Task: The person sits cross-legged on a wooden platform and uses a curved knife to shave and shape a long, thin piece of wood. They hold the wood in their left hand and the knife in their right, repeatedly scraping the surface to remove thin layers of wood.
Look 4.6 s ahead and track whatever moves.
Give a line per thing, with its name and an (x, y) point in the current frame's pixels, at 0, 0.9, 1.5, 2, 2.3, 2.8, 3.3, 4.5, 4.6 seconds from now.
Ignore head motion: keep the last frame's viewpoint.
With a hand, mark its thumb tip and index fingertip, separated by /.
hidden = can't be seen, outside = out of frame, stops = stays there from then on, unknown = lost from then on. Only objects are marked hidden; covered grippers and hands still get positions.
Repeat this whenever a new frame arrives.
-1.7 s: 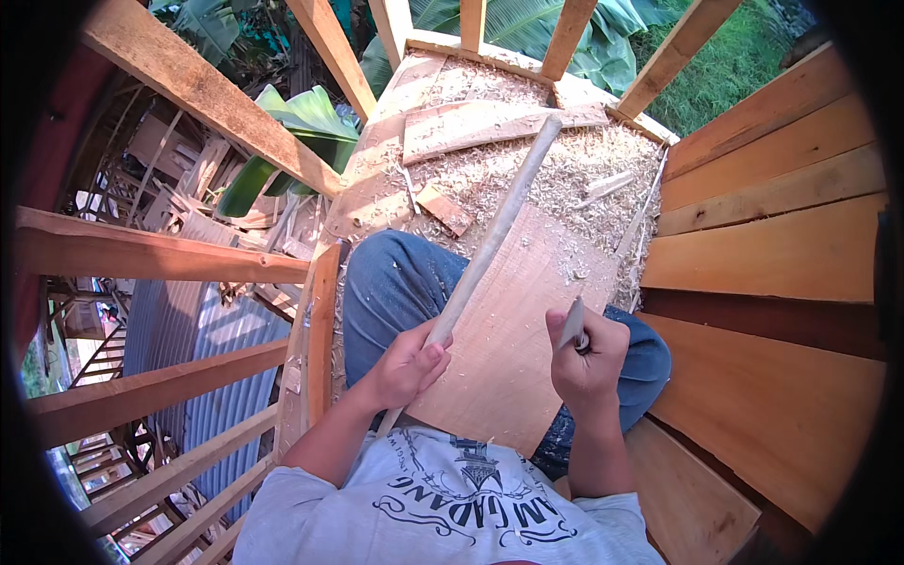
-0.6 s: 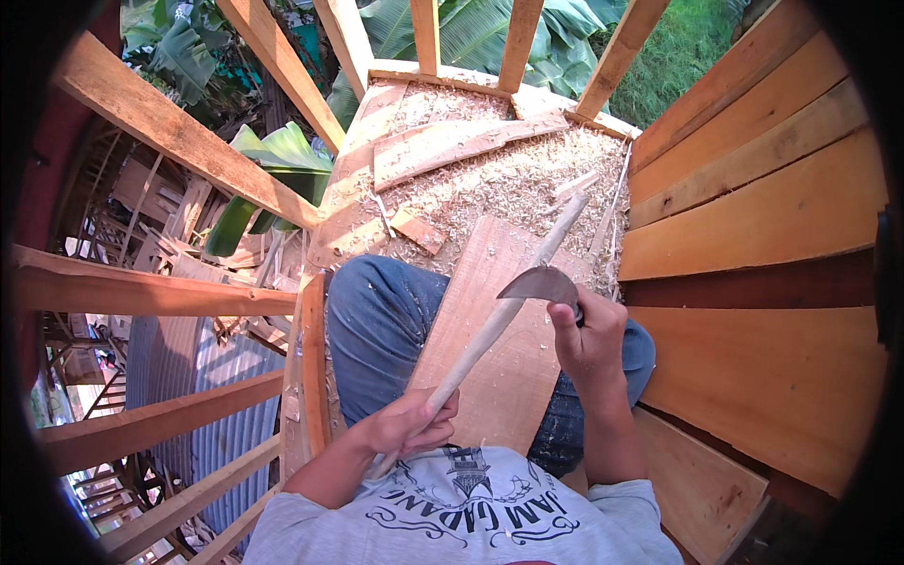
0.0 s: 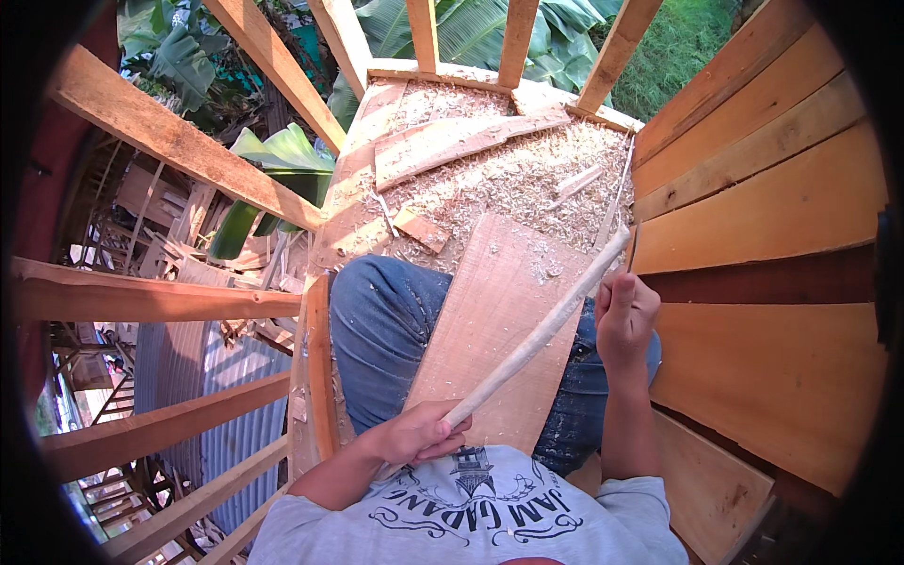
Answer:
long thin wooden stick: (523, 353) (504, 336) (497, 325) (510, 330) (494, 316) (460, 306) (478, 317) (443, 298) (445, 295)
curved knife: (626, 266) (518, 335) (501, 343) (550, 293) (646, 256) (509, 298) (653, 223) (658, 179) (651, 197)
left hand: (441, 418)/(442, 431) (453, 406)/(453, 417) (455, 401)/(459, 402) (461, 403)/(464, 376) (447, 395)/(441, 369) (427, 372)/(427, 347) (429, 378)/(429, 351) (428, 371)/(429, 333) (428, 372)/(429, 332)
right hand: (629, 268)/(610, 302) (516, 344)/(542, 336) (522, 317)/(543, 324) (544, 302)/(556, 315) (642, 263)/(612, 295) (501, 313)/(538, 322) (643, 228)/(638, 272) (655, 194)/(641, 235) (647, 212)/(635, 254)

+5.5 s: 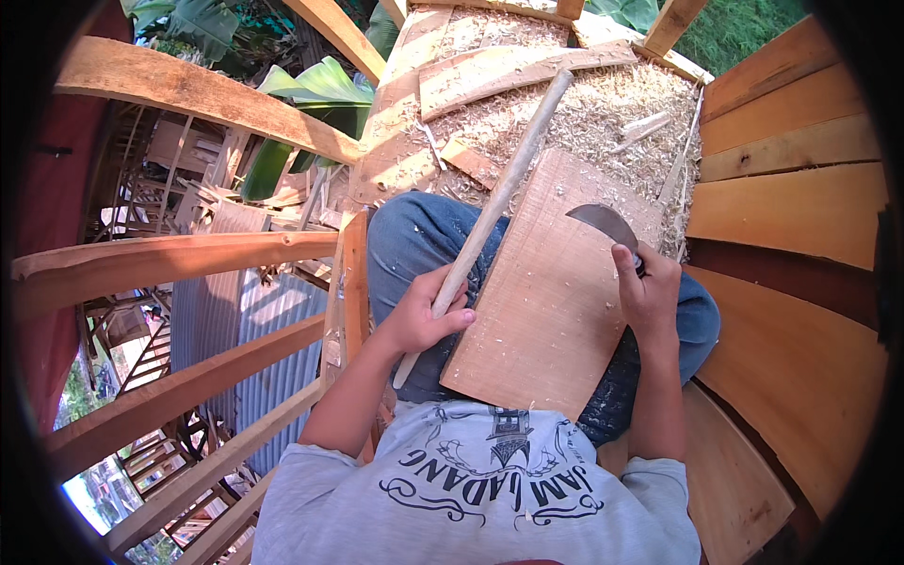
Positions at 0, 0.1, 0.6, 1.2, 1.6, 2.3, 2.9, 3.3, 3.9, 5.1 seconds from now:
long thin wooden stick: (484, 226) (468, 218) (605, 269) (601, 269) (589, 225) (587, 222) (633, 260) (612, 239) (604, 229) (584, 245)
curved knife: (616, 230) (621, 223) (651, 233) (666, 238) (577, 277) (631, 286) (710, 221) (605, 292) (630, 260) (637, 236)
left hand: (476, 317)/(466, 295) (468, 305)/(455, 292) (609, 320)/(591, 304) (566, 320)/(557, 332) (565, 297)/(562, 292) (564, 308)/(550, 306) (557, 367)/(544, 347) (551, 365)/(523, 341) (542, 371)/(511, 349) (515, 369)/(493, 347)
right hand: (615, 244)/(631, 262) (613, 236)/(621, 263) (626, 257)/(599, 257) (627, 257)/(613, 278) (575, 293)/(596, 295) (622, 293)/(617, 300) (694, 241)/(676, 270) (592, 304)/(629, 306) (608, 280)/(641, 289) (614, 258)/(628, 274)

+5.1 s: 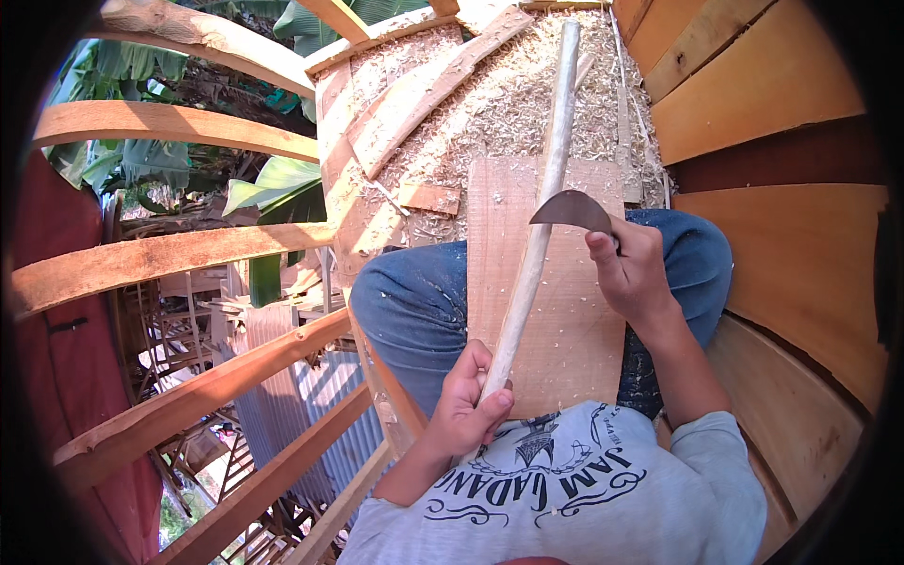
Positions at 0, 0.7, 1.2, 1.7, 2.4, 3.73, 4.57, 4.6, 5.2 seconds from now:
long thin wooden stick: (537, 247) (539, 259) (539, 272) (539, 262) (526, 265) (523, 268) (519, 268) (528, 260) (542, 276)
curved knife: (585, 213) (515, 355) (505, 374) (504, 379) (555, 256) (502, 346) (557, 238) (558, 251) (511, 357)
left hand: (510, 393)/(489, 377) (505, 394)/(487, 383) (501, 397)/(486, 385) (502, 401)/(486, 387) (499, 396)/(486, 378) (490, 396)/(478, 379) (480, 377)/(494, 371) (482, 375)/(496, 370) (494, 392)/(499, 393)
right hand: (566, 251)/(596, 253) (523, 353)/(555, 324) (517, 371)/(553, 341) (516, 377)/(559, 346) (544, 299)/(572, 282) (522, 340)/(552, 314) (551, 287)/(582, 273) (548, 295)/(581, 279) (549, 294)/(574, 281)

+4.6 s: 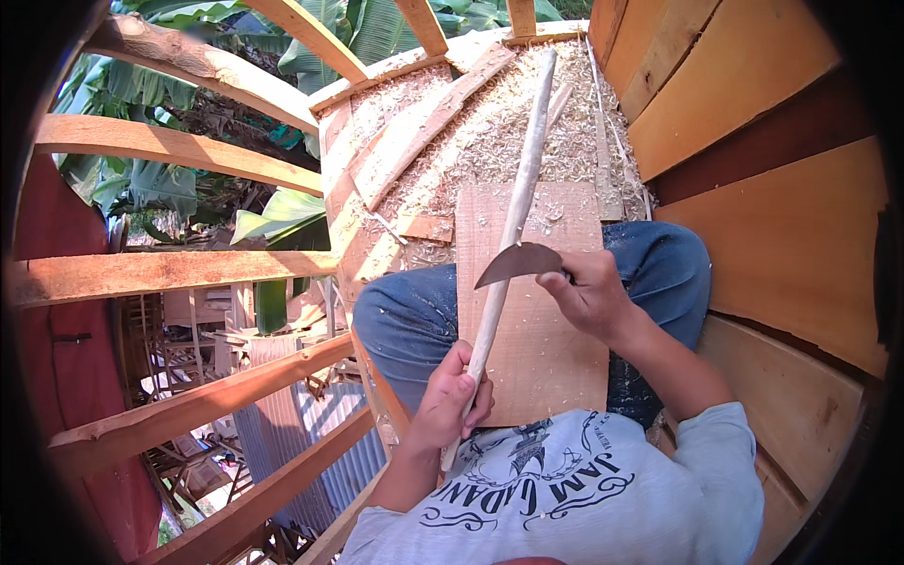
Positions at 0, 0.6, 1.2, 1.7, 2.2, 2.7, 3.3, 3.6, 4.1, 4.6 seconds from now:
long thin wooden stick: (503, 268) (516, 281) (521, 292) (509, 277) (495, 265) (506, 262) (498, 257) (491, 255) stops
curved knife: (531, 260) (494, 359) (545, 251) (537, 254) (513, 251) (514, 256) (495, 299) (517, 247) (546, 237) (508, 268)
left hand: (465, 372)/(480, 370) (477, 386)/(483, 391) (483, 379)/(497, 389) (464, 354)/(470, 371) (457, 348)/(454, 355) (468, 355)/(456, 356) (470, 355)/(460, 350) stops
right hand: (524, 299)/(555, 285) (525, 298)/(550, 287) (548, 265)/(566, 260) (567, 308)/(567, 304) (537, 304)/(527, 281) (539, 310)/(524, 290) (531, 320)/(524, 320) (543, 295)/(532, 300) (549, 287)/(552, 280) (532, 315)/(527, 323)

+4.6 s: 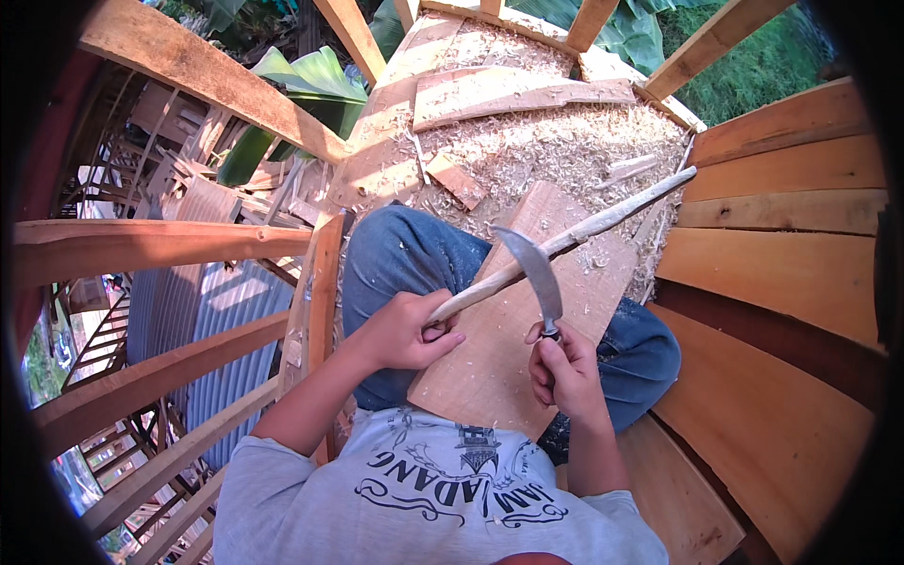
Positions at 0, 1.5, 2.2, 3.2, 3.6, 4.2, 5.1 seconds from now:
curved knife: (544, 285) (579, 269) (589, 274) (566, 266) (515, 295) (628, 270) (517, 290)
right hand: (542, 340)/(529, 343) (570, 323)/(558, 323) (569, 327)/(568, 319) (548, 316)/(546, 326) (531, 336)/(527, 349) (583, 309)/(582, 318) (521, 345)/(522, 354)

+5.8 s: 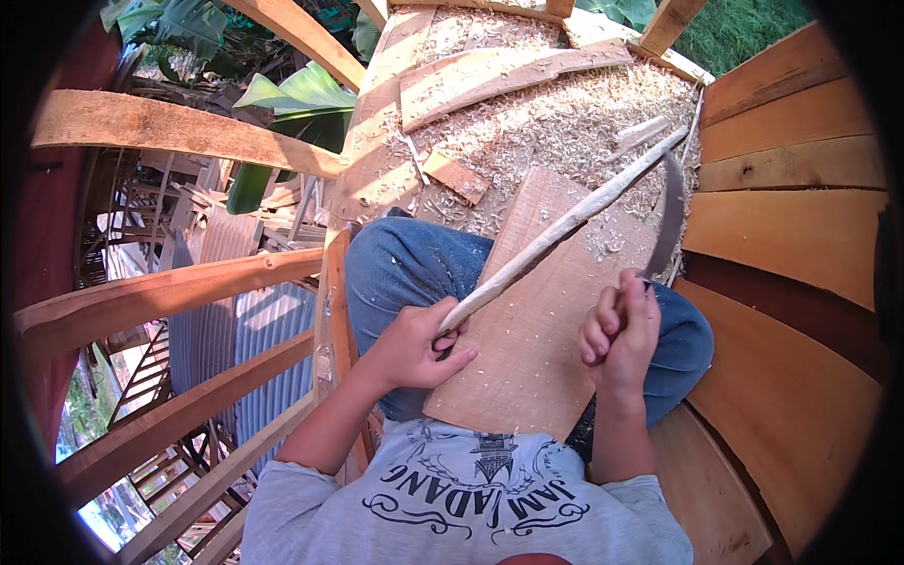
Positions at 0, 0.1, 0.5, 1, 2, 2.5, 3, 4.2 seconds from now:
long thin wooden stick: (538, 247) (538, 237) (543, 242) (540, 236) (547, 243) (549, 234) (552, 233) (548, 244)
curved knife: (667, 237) (742, 256) (580, 260) (579, 253) (581, 258) (539, 280) (599, 264) (666, 260)
right hand: (640, 274)/(620, 286) (706, 275)/(688, 276) (575, 322)/(569, 336) (579, 312)/(569, 328) (567, 321)/(559, 329) (557, 329)/(555, 338) (572, 332)/(575, 336) (617, 315)/(614, 318)

